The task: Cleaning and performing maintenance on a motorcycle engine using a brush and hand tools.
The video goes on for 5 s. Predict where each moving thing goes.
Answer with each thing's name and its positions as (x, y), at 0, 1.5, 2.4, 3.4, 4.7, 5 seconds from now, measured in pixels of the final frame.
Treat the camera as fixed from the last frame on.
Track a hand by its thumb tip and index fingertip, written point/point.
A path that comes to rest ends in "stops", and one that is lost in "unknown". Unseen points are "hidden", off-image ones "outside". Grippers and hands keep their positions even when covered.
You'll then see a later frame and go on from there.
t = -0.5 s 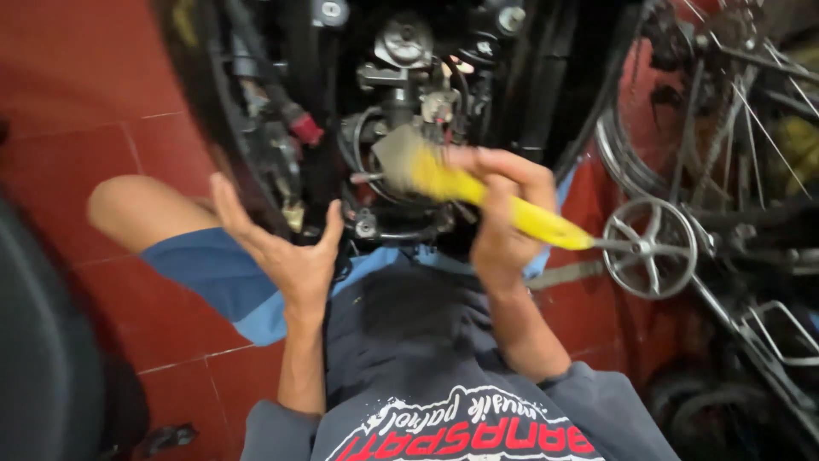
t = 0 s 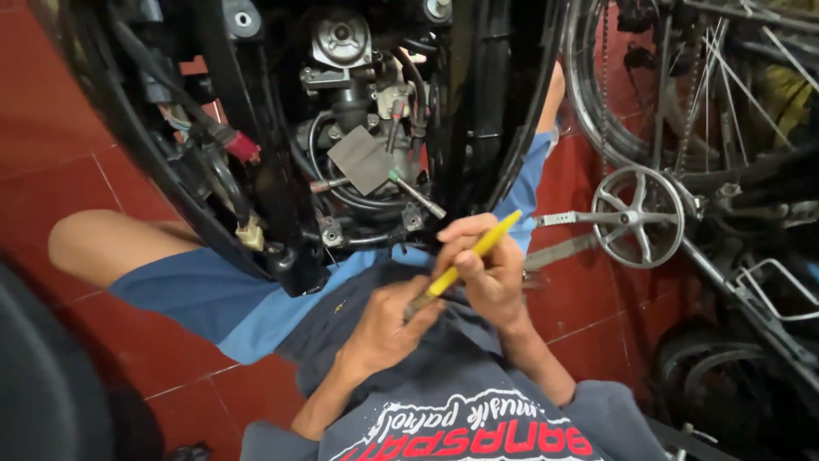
yellow-handled paintbrush: (458, 269) (378, 206) stops
bunch of metal hand tools: hidden hidden (648, 267) (622, 258) (489, 45) outside
left hand: (442, 308)/(438, 286) (400, 269)/(394, 233) (613, 266)/(624, 243) (594, 258)/(598, 248) (182, 180)/(95, 66) (107, 15)/outside
right hand: (459, 252)/(441, 232) (449, 263)/(457, 243) (524, 287)/(522, 283) (526, 273)/(517, 282) (447, 109)/(407, 92) outside

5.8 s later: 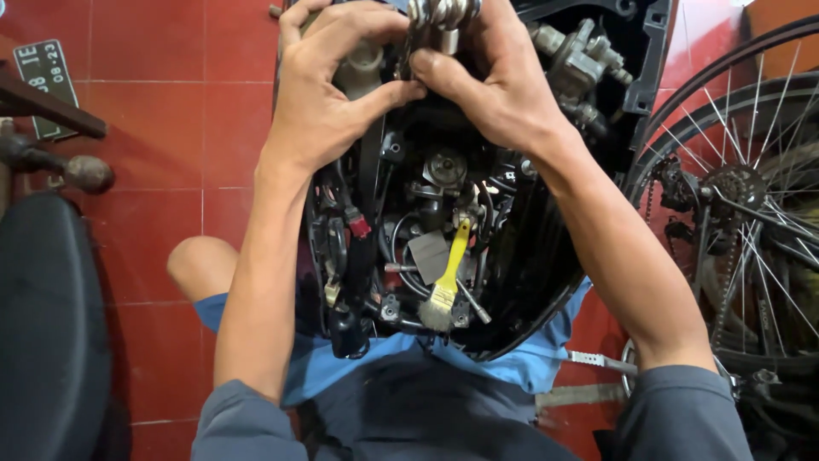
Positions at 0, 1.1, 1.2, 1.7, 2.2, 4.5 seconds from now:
bunch of metal hand tools: (433, 23) (447, 24) (455, 24) (460, 16) (436, 20) (409, 39)
left hand: (425, 95)/(408, 35) (413, 77)/(414, 37) (417, 77)/(418, 35) (416, 73)/(420, 32) (389, 62)/(401, 33) (440, 103)/(387, 23)
right hand: (424, 66)/(431, 14) (410, 56)/(437, 11) (414, 52)/(443, 10) (414, 50)/(444, 10) (389, 36)/(454, 61) outside

